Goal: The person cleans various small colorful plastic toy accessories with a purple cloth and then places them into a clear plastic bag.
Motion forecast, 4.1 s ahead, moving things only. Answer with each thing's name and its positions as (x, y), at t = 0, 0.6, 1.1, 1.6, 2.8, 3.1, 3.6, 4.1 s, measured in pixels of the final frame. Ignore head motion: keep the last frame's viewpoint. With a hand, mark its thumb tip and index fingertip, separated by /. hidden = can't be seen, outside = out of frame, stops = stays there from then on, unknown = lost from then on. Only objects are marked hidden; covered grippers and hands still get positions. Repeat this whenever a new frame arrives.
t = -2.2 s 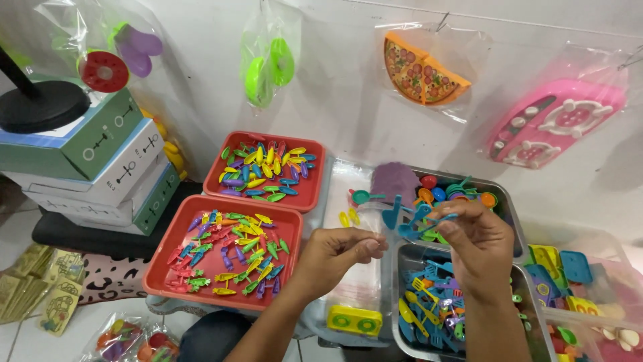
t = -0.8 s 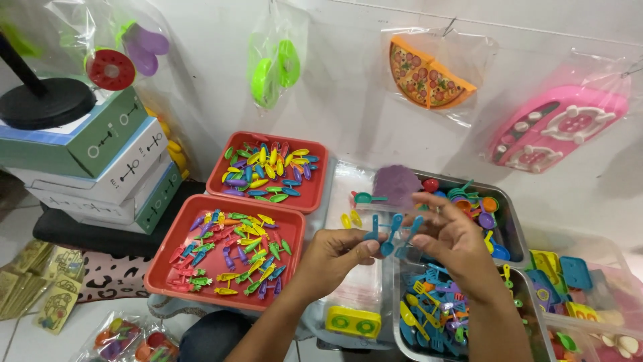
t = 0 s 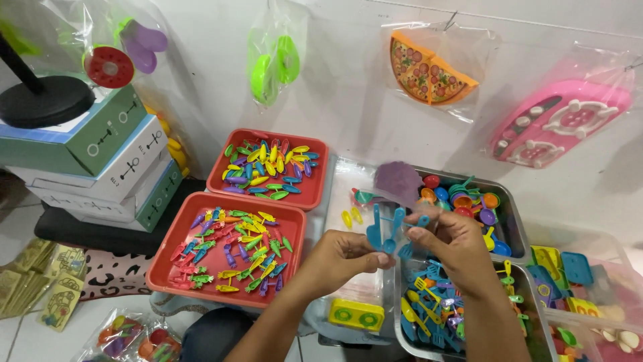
blue toy cutlery set: (394, 233) (392, 244) (391, 248) (388, 241) (378, 242) (379, 241) (378, 243) (386, 234)
clear plastic zip bag: (374, 257) (383, 249) (393, 237) (395, 233) (389, 231) (387, 231) (390, 229) (397, 224)
yellow toy stove with green burners: (357, 315) (362, 301) (369, 285) (365, 278) (361, 280) (364, 275) (366, 273) (364, 284)
left hand: (384, 261)/(386, 259) (386, 272)/(385, 269) (380, 276)/(379, 272) (381, 259)/(382, 259) (379, 260)/(377, 255) (379, 260)/(382, 253) (379, 255)/(382, 250) (371, 271)/(376, 259)

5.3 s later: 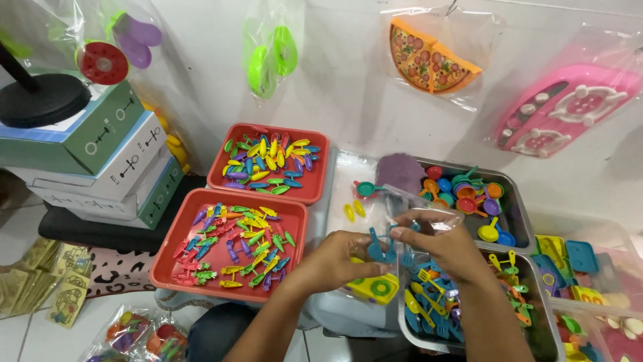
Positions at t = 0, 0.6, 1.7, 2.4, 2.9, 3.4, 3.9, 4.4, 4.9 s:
blue toy cutlery set: (383, 247) (382, 234) (379, 240) (396, 235) (397, 228) (399, 230) (404, 236) (403, 235) (393, 221)
clear plastic zip bag: (400, 239) (405, 228) (413, 222) (424, 223) (424, 220) (418, 230) (422, 225) (415, 219) (403, 203)
yellow toy stove with green burners: (374, 285) (379, 274) (377, 273) (388, 264) (390, 264) (389, 263) (391, 263) (392, 253) (386, 240)
left hand: (376, 272)/(382, 262) (383, 257)/(383, 253) (378, 276)/(386, 246) (373, 283)/(379, 267) (375, 278)/(382, 264) (374, 278)/(383, 263) (374, 277)/(385, 261) (378, 271)/(394, 237) (374, 251)/(381, 222)
right hand: (394, 238)/(396, 224) (388, 225)/(396, 215) (408, 238)/(412, 225) (429, 228)/(431, 215) (429, 232)/(431, 222) (417, 223)/(418, 214) (437, 217)/(432, 202) (427, 220)/(422, 199) (409, 223)/(410, 211)

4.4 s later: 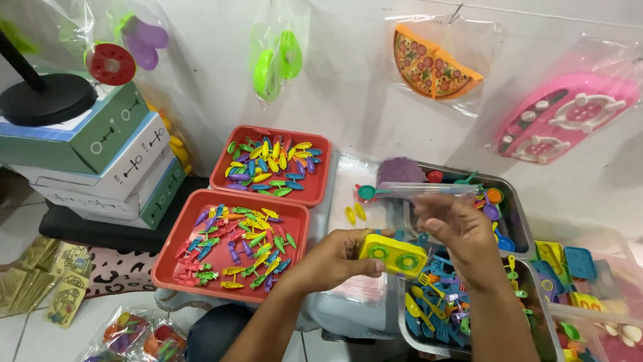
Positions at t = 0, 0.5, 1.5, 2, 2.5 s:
blue toy cutlery set: (404, 237) (393, 224) (389, 223) stops
clear plastic zip bag: (416, 221) (404, 205) (398, 202) (398, 206) (395, 209)
yellow toy stove with green burners: (393, 255) (386, 242) (382, 242) stops
left hand: (379, 272)/(395, 239) (375, 253)/(382, 224) (372, 250)/(381, 220) (370, 250)/(379, 219) (367, 254)/(377, 227)
right hand: (428, 223)/(423, 201) (409, 226)/(410, 213) (418, 220)/(417, 208) (413, 228)/(415, 217) (407, 236)/(403, 216)

